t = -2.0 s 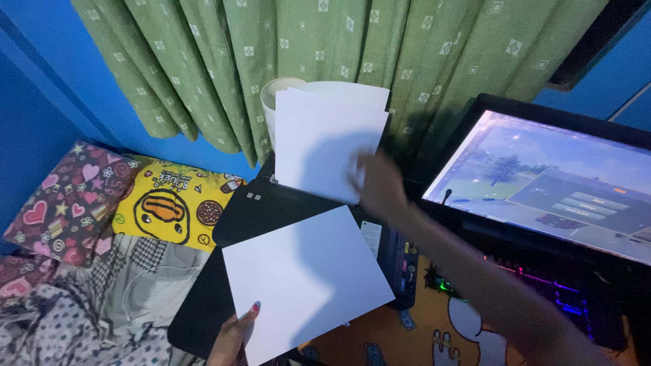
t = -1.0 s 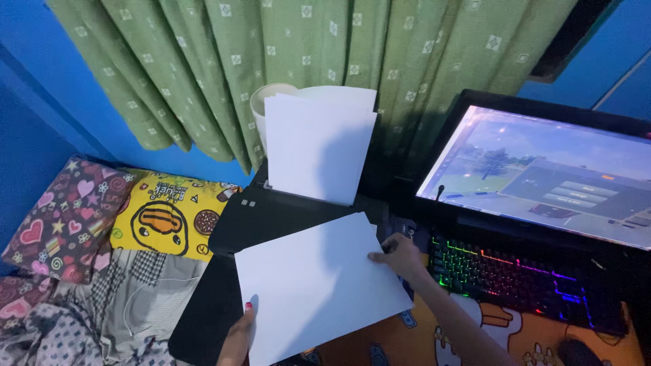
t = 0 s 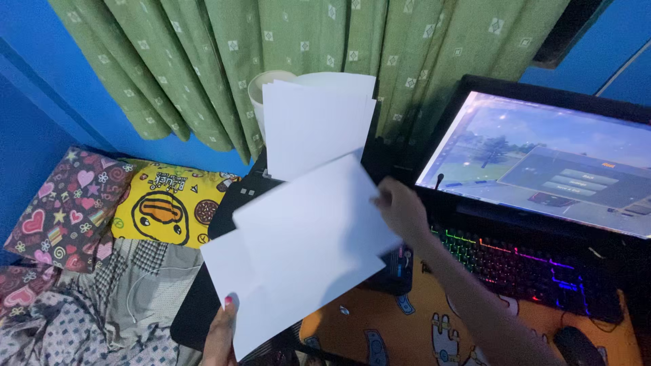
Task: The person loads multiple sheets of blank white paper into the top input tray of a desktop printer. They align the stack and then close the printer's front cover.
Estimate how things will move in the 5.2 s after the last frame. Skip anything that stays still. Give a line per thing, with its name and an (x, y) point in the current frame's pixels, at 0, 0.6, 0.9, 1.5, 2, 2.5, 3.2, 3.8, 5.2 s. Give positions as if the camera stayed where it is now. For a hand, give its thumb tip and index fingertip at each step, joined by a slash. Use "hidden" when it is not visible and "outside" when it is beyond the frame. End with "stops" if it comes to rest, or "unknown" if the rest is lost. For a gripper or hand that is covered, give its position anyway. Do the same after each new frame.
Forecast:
stack of white paper: (285, 290) (282, 267) (281, 266) (286, 293) (264, 296) (269, 292) (272, 290) (272, 289) (280, 281)
white paper sheet: (317, 232) (330, 270) (332, 273) (339, 149) (329, 141) (320, 137) (317, 144) (316, 148) hidden
left hand: (230, 305)/(235, 304) (247, 295)/(259, 296) (250, 296)/(258, 294) (225, 317)/(227, 304) (195, 330)/(197, 320) (203, 326)/(206, 316) (206, 321)/(211, 311) (208, 322)/(211, 311) (222, 318)/(222, 308)
right hand: (370, 200)/(380, 197) (365, 227)/(368, 226) (371, 230)/(376, 226) (370, 112)/(376, 105) (349, 87)/(350, 84) (330, 84)/(329, 80) (321, 102)/(317, 83) (340, 114)/(329, 104) (313, 127)/(306, 98)

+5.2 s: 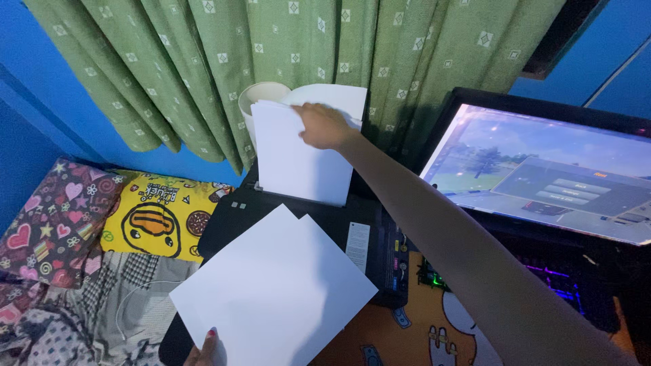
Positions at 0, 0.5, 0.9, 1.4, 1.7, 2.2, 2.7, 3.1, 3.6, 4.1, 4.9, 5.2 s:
stack of white paper: (273, 291) (268, 295) (278, 284) (288, 277) stops
stack of white paper: (303, 153) (286, 165) (287, 173) (290, 175) (285, 176) (290, 172) (301, 157) (299, 150) (297, 150) (287, 155) (283, 164) (288, 166)
left hand: (215, 332)/(214, 320) (211, 331)/(216, 325) (229, 276)/(200, 259) (273, 256)/(264, 230) (272, 255)/(265, 229) (268, 254)/(261, 232) (261, 146)/(245, 131) (268, 134)/(259, 116) (264, 125)/(253, 111) (264, 116)/(250, 86) (275, 118)/(277, 106) (274, 131)/(277, 107)
right hand: (302, 136)/(295, 106) (311, 132)/(297, 120) (319, 141)/(306, 127) (314, 132)/(298, 117) (312, 133)/(291, 115) (311, 139)/(300, 127) (347, 140)/(351, 129) (337, 157)/(352, 135) (329, 160)/(358, 133) (337, 130)/(344, 95) (334, 124)/(331, 115) (337, 134)/(330, 119)

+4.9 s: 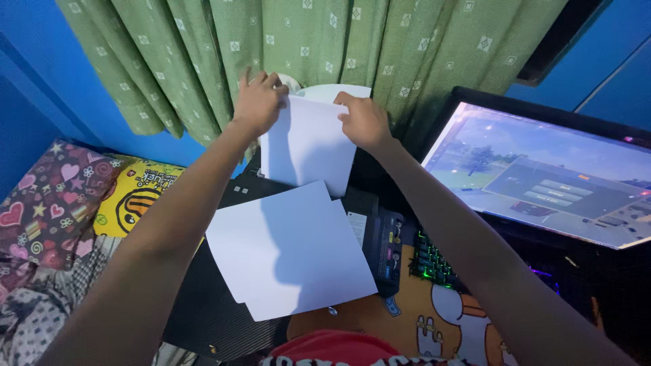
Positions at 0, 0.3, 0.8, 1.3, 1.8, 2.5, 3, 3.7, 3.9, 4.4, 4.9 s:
stack of white paper: (292, 251) (292, 251) (292, 251) (292, 251) (292, 255) (301, 251) (295, 262) (291, 234) (289, 232) (283, 233) (279, 235)
white paper sheet: hidden hidden hidden hidden hidden (298, 240) (327, 196) (305, 106) (313, 132) (313, 142) (310, 148)
left hand: (282, 109)/(285, 97) (281, 122)/(284, 98) (279, 110)/(282, 90) (263, 213)/(257, 199) (226, 243)/(188, 227) (269, 224)/(245, 193) (269, 186)/(263, 175) (241, 240)/(198, 232) (238, 237)/(215, 225) (235, 232)/(217, 219) (233, 233)/(217, 219)
right hand: (341, 118)/(339, 109) (343, 127)/(337, 112) (353, 127)/(345, 111) (311, 231)/(308, 200) (317, 242)/(320, 211) (344, 226)/(345, 209) (325, 167)/(327, 152) (338, 81)/(339, 61) (338, 100)/(333, 86) (330, 105)/(319, 98) (321, 114)/(311, 106)

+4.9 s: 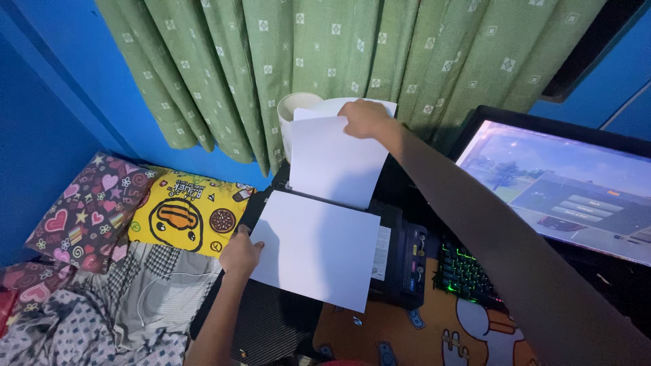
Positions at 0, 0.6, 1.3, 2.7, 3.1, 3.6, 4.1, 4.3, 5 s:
stack of white paper: (315, 249) (315, 253) (320, 264) (323, 245) (327, 241) (332, 240) (325, 257) (325, 278) (332, 236)
white paper sheet: hidden hidden (323, 236) (346, 154) (345, 152) (354, 148) hidden hidden hidden
white paper sheet: hidden hidden hidden hidden hidden hidden (328, 232) (335, 239) (351, 139)
left hand: (262, 245)/(247, 231) (259, 240)/(251, 243) (271, 211)/(264, 206) (263, 254)/(247, 249) (263, 239)/(252, 238) (269, 234)/(259, 233) (266, 241)/(269, 236) (271, 248)/(273, 241) (267, 241)/(256, 238)
right hand: (350, 130)/(341, 122) (334, 262)/(337, 240) (357, 270)/(377, 247) (390, 131)/(387, 122) (390, 129)/(385, 118) (404, 143)/(417, 124) (403, 264)/(416, 261) (411, 234)/(389, 235) (373, 106)/(375, 94)

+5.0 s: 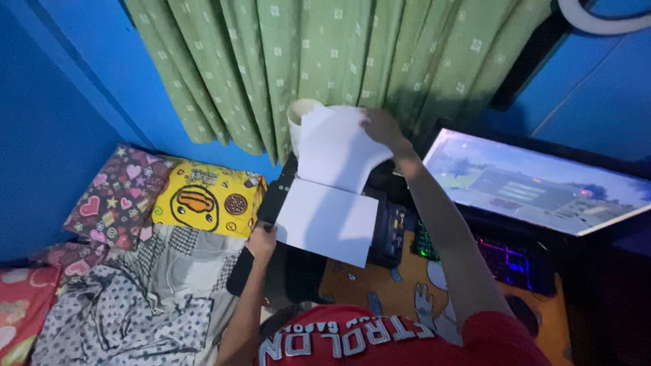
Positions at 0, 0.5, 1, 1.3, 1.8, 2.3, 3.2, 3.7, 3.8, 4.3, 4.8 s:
left hand: (275, 226)/(266, 224) (272, 221)/(266, 221) (265, 230)/(262, 233) (266, 229)/(263, 232) (267, 228)/(264, 230) (270, 226)/(267, 228) (269, 233)/(266, 236) (276, 234)/(269, 232) (276, 234)/(269, 232) (280, 227)/(274, 232) (281, 229)/(279, 228)
right hand: (357, 120)/(359, 109) (340, 125)/(336, 117) (346, 128)/(346, 113) (346, 131)/(348, 116) (342, 129)/(339, 123) (335, 138)/(328, 121) (353, 160)/(377, 147) (336, 142)/(344, 116) (337, 147)/(348, 124) (356, 181)/(372, 164) (372, 246)/(382, 253)

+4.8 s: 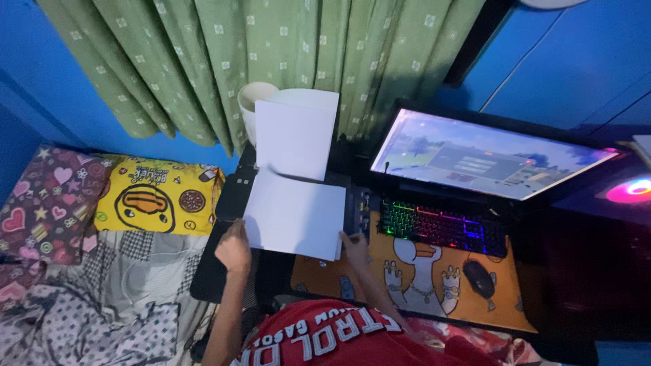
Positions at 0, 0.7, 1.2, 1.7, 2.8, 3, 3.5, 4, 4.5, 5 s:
stack of white paper: (295, 219) (291, 242) (291, 217) (294, 218) stops
stack of white paper: (292, 140) (292, 140) (292, 140) (292, 140) (286, 127) (287, 127) (286, 125) (282, 131) stops
white paper sheet: (295, 211) (286, 184) (290, 129) (292, 136) (288, 141) (290, 141) (288, 140) hidden hidden hidden
left hand: (241, 225)/(239, 223) (231, 213)/(235, 213) (244, 225)/(230, 225) (244, 221)/(241, 224) (248, 221)/(250, 225) (248, 220)/(250, 225) (249, 221)/(251, 225) (249, 220)/(251, 225) (245, 219)/(248, 222) (252, 223)/(255, 225)
right hand: (338, 230)/(348, 235) (336, 195)/(335, 193) (319, 99)/(320, 95) (305, 103)/(302, 99) (315, 110)/(313, 109) (314, 113)/(313, 112) (316, 118)/(315, 115) (295, 126)/(293, 114) (301, 121)/(293, 106) (306, 119)/(298, 110)

